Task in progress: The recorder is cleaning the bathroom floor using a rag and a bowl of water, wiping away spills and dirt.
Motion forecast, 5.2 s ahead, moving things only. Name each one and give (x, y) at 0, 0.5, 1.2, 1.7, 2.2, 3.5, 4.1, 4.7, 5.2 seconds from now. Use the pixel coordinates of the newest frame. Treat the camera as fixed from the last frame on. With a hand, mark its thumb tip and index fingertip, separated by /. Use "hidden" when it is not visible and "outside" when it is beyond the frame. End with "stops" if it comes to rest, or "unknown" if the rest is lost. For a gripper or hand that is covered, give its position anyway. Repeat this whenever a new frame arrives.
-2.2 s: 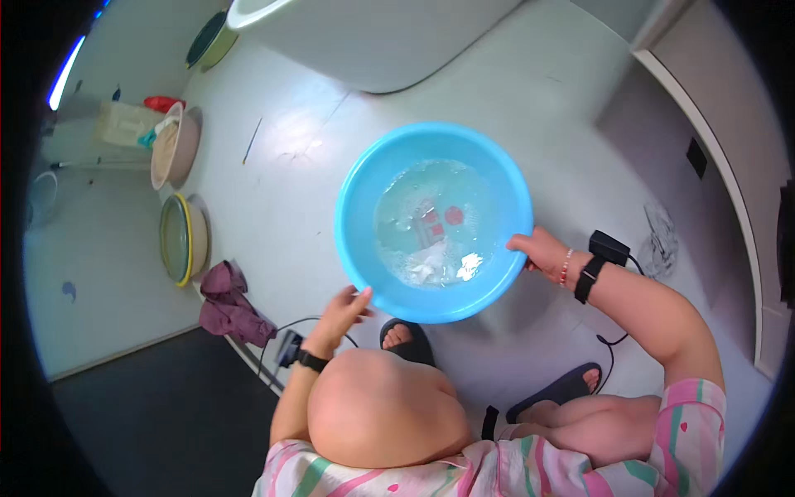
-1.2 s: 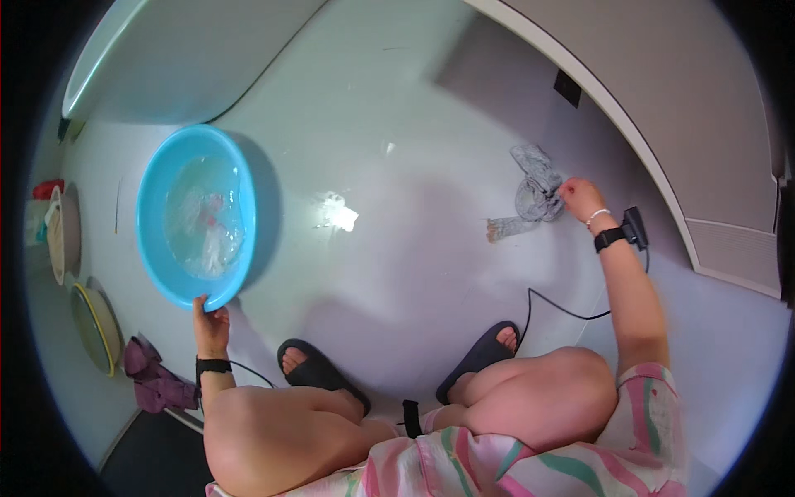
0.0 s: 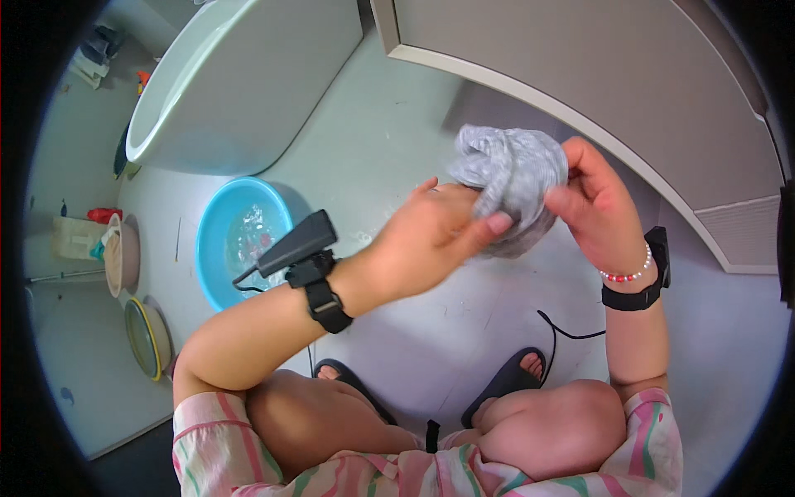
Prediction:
grey rag: (512, 184) (432, 154) (527, 203) (629, 231) (605, 159) (467, 186) (627, 222) (471, 65) (359, 165)
left hand: (508, 231)/(483, 229) (427, 159)/(437, 112) (471, 224)/(486, 189) (432, 241)/(421, 212) (425, 252)/(402, 202) (402, 247)/(369, 198) (400, 258)/(373, 200) (406, 254)/(382, 200) (404, 250)/(382, 204)
right hand: (551, 191)/(546, 174) (511, 203)/(504, 193) (525, 206)/(516, 188) (641, 236)/(655, 239) (597, 151)/(616, 152) (437, 198)/(461, 161) (638, 211)/(644, 209) (459, 60)/(464, 47) (383, 192)/(366, 173)

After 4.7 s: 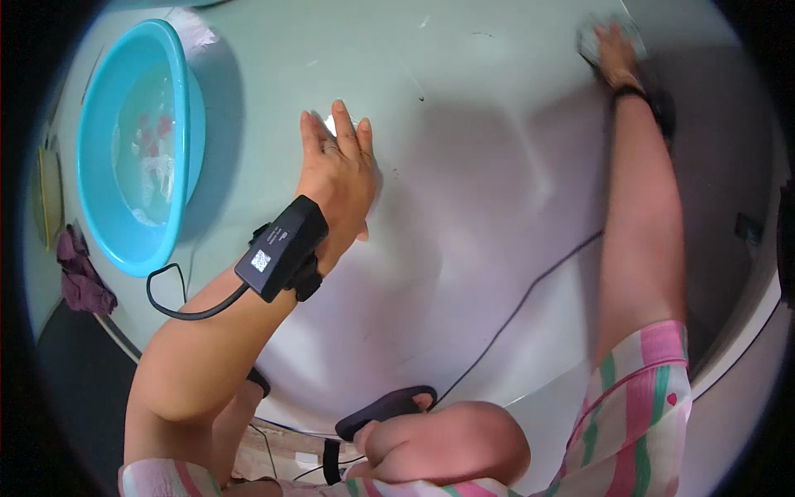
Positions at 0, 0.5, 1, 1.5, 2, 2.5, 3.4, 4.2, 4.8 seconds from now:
grey rag: (609, 43) (370, 59) (566, 206) (369, 102) (399, 341) (550, 263) (615, 292) (357, 330) (560, 294)
left hand: (353, 221)/(364, 122) (352, 210)/(359, 124) (354, 218)/(358, 124) (313, 230)/(306, 194) (268, 272)/(247, 248) (274, 285)/(258, 258) (320, 196)/(320, 87) (289, 177)/(324, 85) (284, 155)/(315, 74)
right hand: (600, 24)/(617, 20) (373, 107)/(367, 62) (546, 212)/(580, 189) (339, 176)/(346, 119) (427, 356)/(424, 314) (511, 277)/(543, 260) (604, 284)/(620, 288) (373, 351)/(365, 330) (531, 310)/(552, 294)

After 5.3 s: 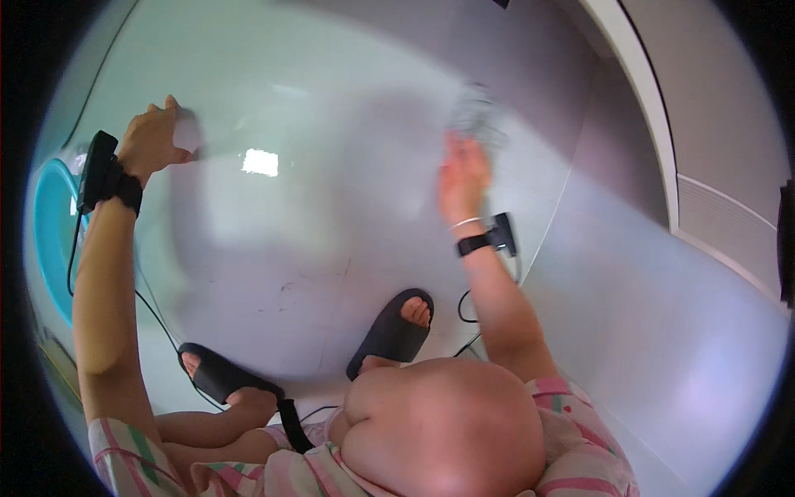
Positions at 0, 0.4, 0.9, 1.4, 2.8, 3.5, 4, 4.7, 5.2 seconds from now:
grey rag: (476, 124) (335, 197) (503, 187) (479, 170) (257, 97) (194, 34) (151, 110) (540, 172) (286, 90)
left hand: (180, 162)/(171, 102) (190, 141)/(186, 115) (198, 151)/(172, 109) (201, 157)/(175, 134) (213, 187)/(172, 147) (190, 168)/(178, 141) (195, 169)/(183, 146) (212, 203)/(172, 156) (185, 185)/(161, 162)
right hand: (447, 163)/(452, 133) (374, 208)/(351, 176) (502, 193)/(517, 173) (467, 148)/(474, 135) (222, 76)/(231, 64) (190, 51)/(201, 12) (176, 121)/(154, 104) (532, 175)/(555, 175) (285, 115)/(278, 69)

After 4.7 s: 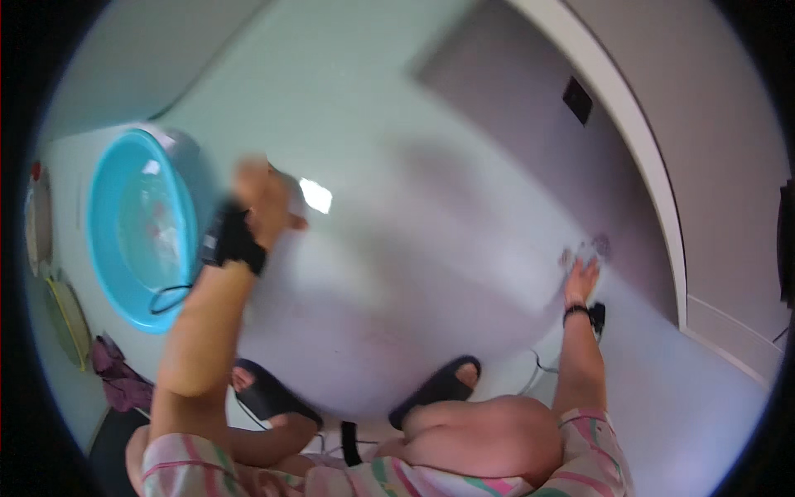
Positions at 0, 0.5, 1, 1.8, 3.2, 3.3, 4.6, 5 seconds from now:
grey rag: (585, 255) (408, 149) (553, 107) (630, 201) (538, 297) (532, 292) (345, 350) (345, 350)
left hand: (299, 232)/(260, 170) (273, 207)/(249, 174) (317, 163)/(301, 140) (350, 162)/(337, 137) (298, 311)/(291, 290) (283, 326)/(280, 306) (104, 375)/(115, 331) unknown
right hand: (578, 257)/(596, 258) (399, 171)/(404, 124) (549, 96)/(544, 82) (618, 202)/(624, 206) (519, 308)/(534, 294) (504, 304)/(519, 288) (339, 334)/(343, 315) (157, 326)/(170, 319)

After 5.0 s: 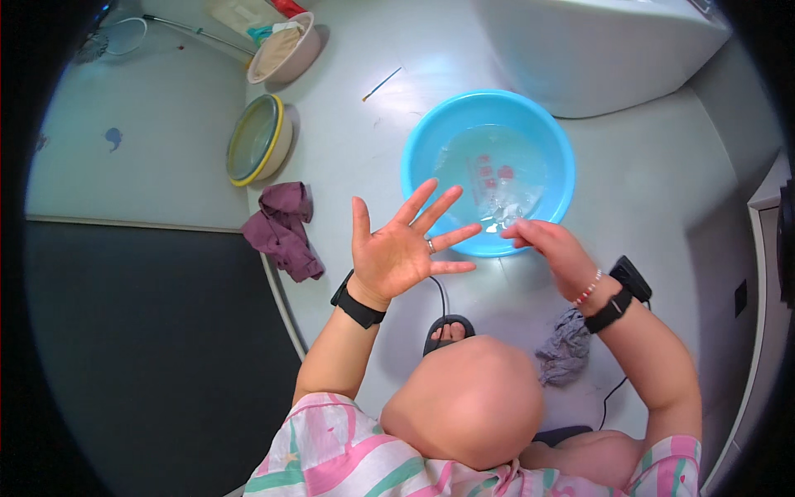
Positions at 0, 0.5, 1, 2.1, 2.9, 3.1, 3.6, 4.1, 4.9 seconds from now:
grey rag: (565, 348) (565, 348) (565, 348) (565, 348) (565, 348) (565, 348) (565, 348) (565, 348) (632, 382)
right hand: (515, 232)/(511, 237) (574, 183)/(569, 195) (582, 185)/(566, 205) (656, 150)/(610, 165) (634, 178)/(615, 189) (623, 183)/(608, 191) (629, 194)/(619, 194) (593, 340)/(592, 315) (641, 396)/(641, 376)

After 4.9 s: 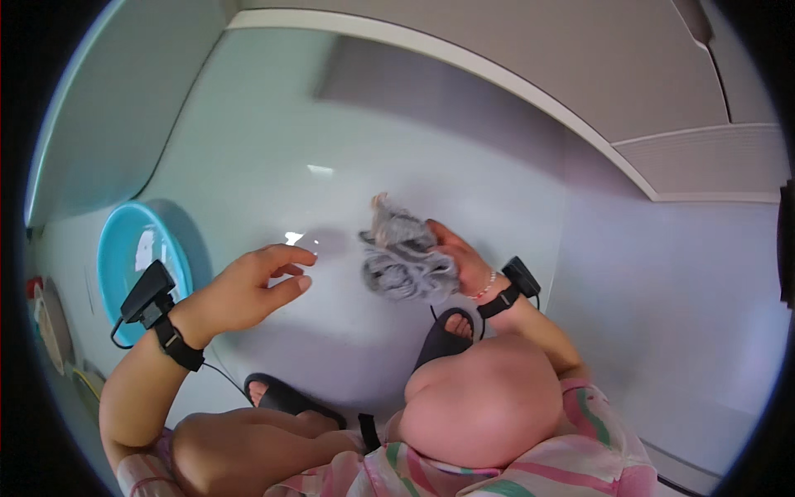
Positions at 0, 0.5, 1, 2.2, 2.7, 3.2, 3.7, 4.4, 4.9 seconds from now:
grey rag: (405, 256) (549, 229) (320, 250) (393, 187) (543, 135) (523, 263) (532, 230) (529, 277) (576, 200)
left hand: (308, 284)/(315, 266) (317, 279)/(317, 269) (309, 261)/(309, 257) (267, 257)/(266, 252) (272, 218)/(266, 219) (255, 191)/(249, 187) (243, 205)/(236, 188) (250, 192)/(242, 176) (249, 202)/(242, 182)
right hand: (435, 251)/(413, 238) (546, 224)/(560, 223) (344, 246)/(333, 239) (393, 196)/(390, 162) (532, 134)/(550, 125) (517, 270)/(540, 260) (524, 226)/(546, 220) (537, 284)/(545, 263) (590, 181)/(601, 166)

